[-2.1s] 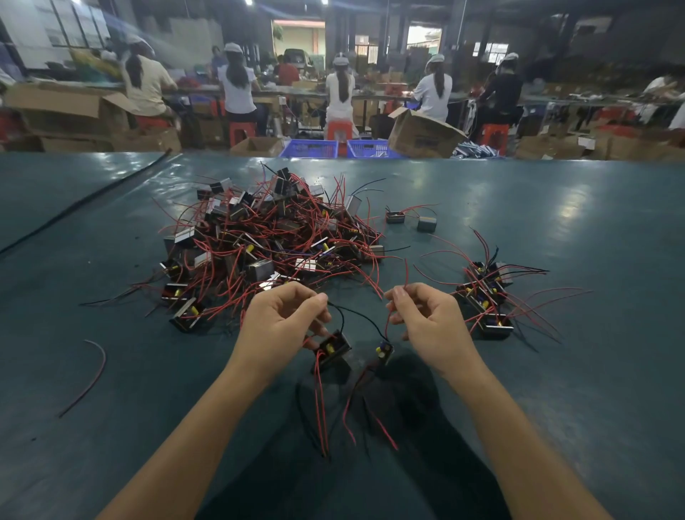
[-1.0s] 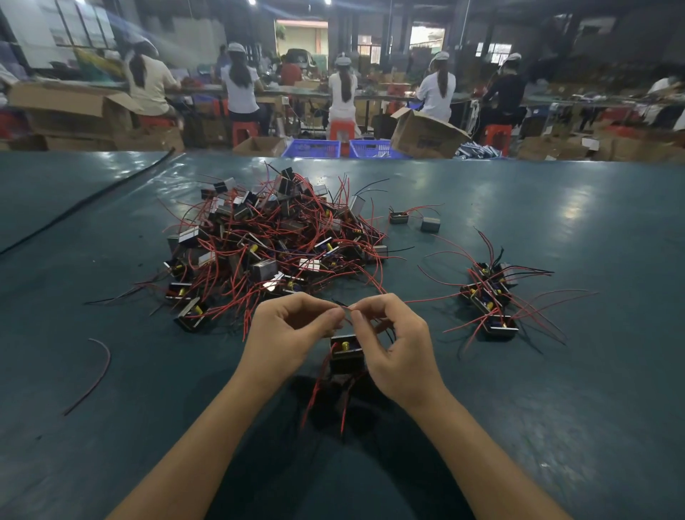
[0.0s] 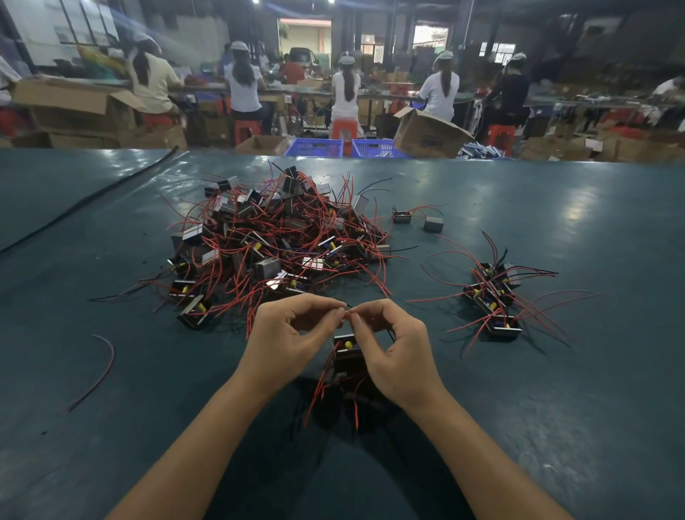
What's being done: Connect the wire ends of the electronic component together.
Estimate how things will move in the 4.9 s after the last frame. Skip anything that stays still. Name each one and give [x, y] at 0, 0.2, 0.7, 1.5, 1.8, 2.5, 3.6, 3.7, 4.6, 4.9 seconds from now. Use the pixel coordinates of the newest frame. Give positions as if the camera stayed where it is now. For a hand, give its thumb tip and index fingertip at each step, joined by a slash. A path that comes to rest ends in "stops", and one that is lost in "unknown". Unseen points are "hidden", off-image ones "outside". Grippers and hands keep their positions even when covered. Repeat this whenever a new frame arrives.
joined black components with red and black wires: [348, 353] [348, 353] [347, 352] [347, 353] [347, 354] [348, 355] [352, 364] [353, 366] [352, 364] [353, 359]
left hand: [341, 315]/[347, 305] [342, 314]/[345, 305] [340, 317]/[340, 314] [341, 320]/[341, 313] [348, 323]/[349, 308] [342, 321]/[336, 315] [349, 327]/[343, 318] [350, 323]/[343, 311] [345, 316]/[336, 321] [334, 306]/[341, 323]
right hand: [351, 318]/[347, 315] [352, 318]/[348, 315] [350, 322]/[347, 318] [349, 321]/[342, 311] [349, 326]/[341, 314] [344, 328]/[337, 309] [353, 320]/[347, 315] [350, 323]/[345, 320] [352, 316]/[350, 309] [351, 310]/[348, 300]

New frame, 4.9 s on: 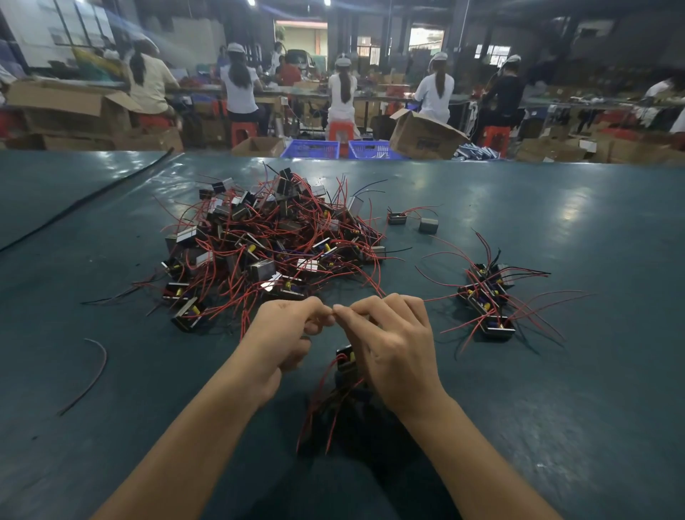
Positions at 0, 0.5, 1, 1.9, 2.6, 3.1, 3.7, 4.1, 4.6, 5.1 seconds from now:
joined black components with red and black wires: [346, 360] [344, 366] [347, 352] [352, 353] [352, 350] [350, 348] [353, 348] stops
left hand: [328, 308]/[334, 324] [339, 318]/[335, 310] [329, 293]/[331, 319] [339, 308]/[339, 325] [342, 309]/[338, 307] [330, 299]/[341, 314] [341, 307]/[335, 310] [335, 290]/[344, 311] [333, 295]/[338, 322] [340, 313]/[346, 300]
right hand: [345, 311]/[342, 301] [344, 315]/[343, 313] [345, 305]/[346, 303] [352, 306]/[351, 301] [354, 305]/[353, 299] [351, 306]/[351, 295] [357, 306]/[358, 297] [364, 302]/[362, 294] [352, 306]/[353, 295] [363, 302]/[363, 299]

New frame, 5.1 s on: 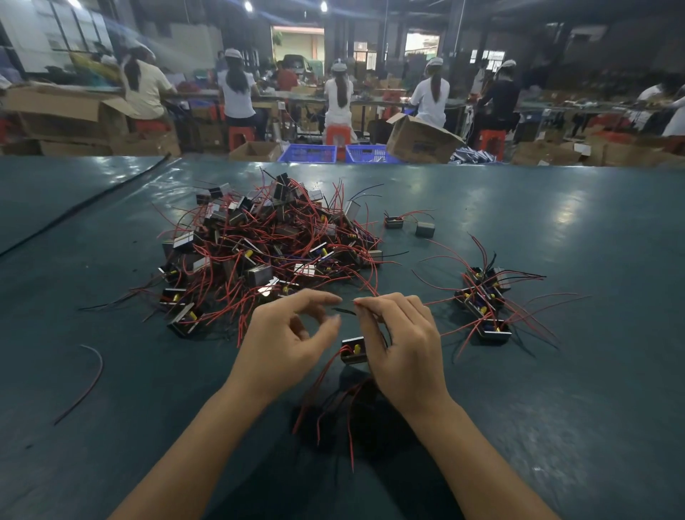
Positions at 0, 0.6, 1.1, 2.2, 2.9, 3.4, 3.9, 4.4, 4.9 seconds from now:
joined black components with red and black wires: [354, 351] [340, 356] [346, 365] [348, 363] [352, 361] [347, 359] [345, 363] stops
left hand: [337, 318]/[343, 305] [336, 310]/[332, 312] [338, 312]/[336, 317] [337, 319]/[335, 316] [337, 327]/[339, 312] [340, 316]/[336, 312] [339, 306]/[327, 324] [342, 316]/[339, 312] [319, 302]/[315, 317]
right hand: [360, 307]/[360, 303] [346, 318]/[347, 311] [341, 324]/[339, 317] [344, 322]/[343, 318] [351, 320]/[349, 313] [345, 321]/[346, 310] [342, 320]/[344, 317] [349, 317]/[350, 309] [346, 320]/[348, 315]

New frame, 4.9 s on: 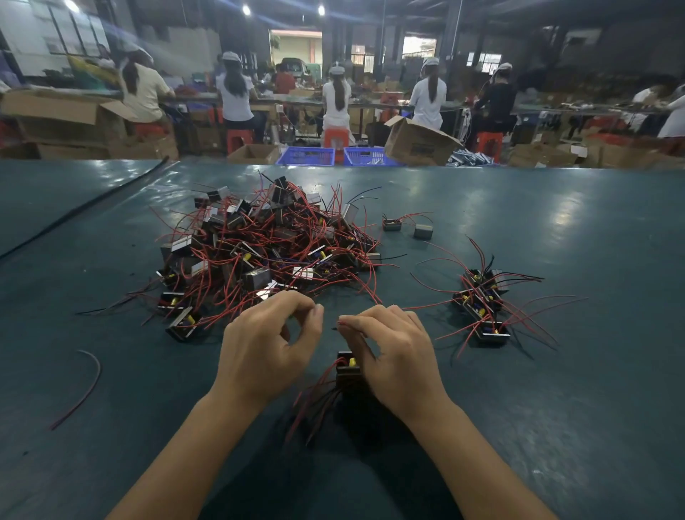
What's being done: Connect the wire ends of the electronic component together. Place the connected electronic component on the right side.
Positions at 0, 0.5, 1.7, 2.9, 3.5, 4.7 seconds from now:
joined black components with red and black wires: [348, 369] [413, 301] [473, 271] stops
black box component with red wires: hidden hidden hidden [285, 308] [306, 298] [281, 295]
left hand: [317, 306]/[313, 321] [300, 314]/[292, 341] [272, 305]/[245, 274] [278, 309]/[281, 292] [293, 290]/[319, 299] [201, 266]/[290, 272]
right hand: [344, 324]/[346, 318] [431, 248]/[433, 240] [304, 278]/[308, 270] [312, 282]/[320, 278] [312, 288]/[310, 300] [386, 264]/[386, 258]

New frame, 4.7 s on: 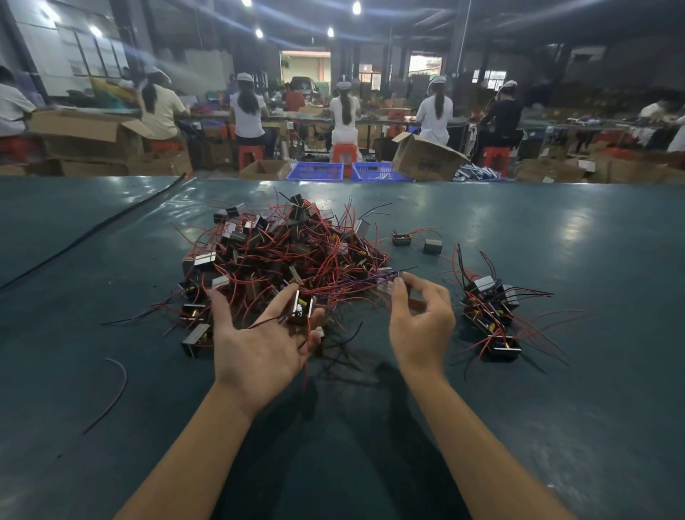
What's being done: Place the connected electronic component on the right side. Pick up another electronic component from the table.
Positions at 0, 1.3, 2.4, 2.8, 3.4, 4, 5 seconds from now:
black box component with blue wire: [386, 281] [401, 356] [385, 325] [360, 351] [359, 364] [348, 341] [360, 341]
black box component with red wires: [301, 308] [307, 312] [289, 326] stops
left hand: [228, 280]/[308, 286] [306, 317]/[306, 297] [366, 326]/[388, 337] [360, 338]/[375, 330] [351, 349]/[380, 327] [346, 325]/[369, 336] [359, 328]/[368, 330]
right hand: [400, 279]/[400, 273] [402, 338]/[393, 329] [398, 322]/[388, 308] [372, 341]/[359, 320] [362, 352]/[361, 337] [348, 345]/[359, 335] [364, 337]/[365, 336]

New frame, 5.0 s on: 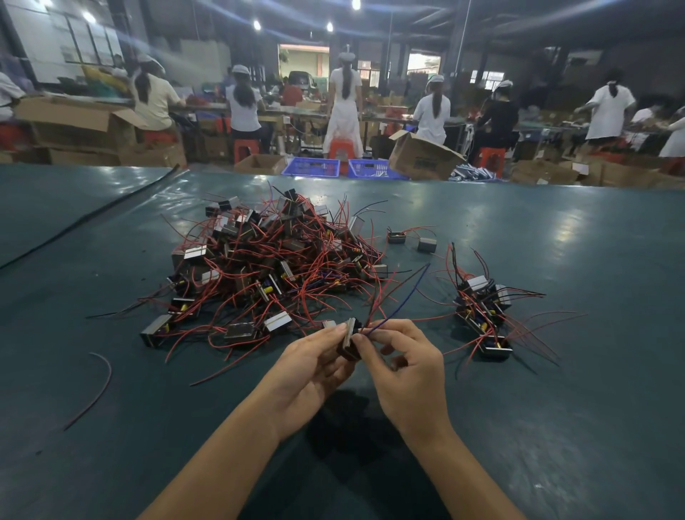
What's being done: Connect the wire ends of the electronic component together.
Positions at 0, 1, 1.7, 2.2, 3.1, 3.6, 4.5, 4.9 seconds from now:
black box component with blue wire: [350, 339] [350, 329] [352, 326] [353, 339] [365, 344] [379, 344] [383, 374] [392, 373]
black box component with red wires: [329, 325] [329, 325] [329, 325] [329, 325] [329, 325] [329, 325] [337, 342] [336, 376]
left hand: [349, 325]/[359, 328] [345, 323]/[354, 315] [353, 331]/[353, 311] [368, 355]/[358, 329] [374, 361]/[369, 337] [302, 320]/[314, 310] [324, 351]/[332, 336] [357, 337]/[346, 374]
right hand: [355, 335]/[356, 334] [358, 333]/[355, 334] [361, 333]/[353, 343] [361, 330]/[365, 328] [368, 340]/[385, 327] [379, 333]/[382, 334] [379, 352]/[384, 368] [387, 334]/[395, 325]

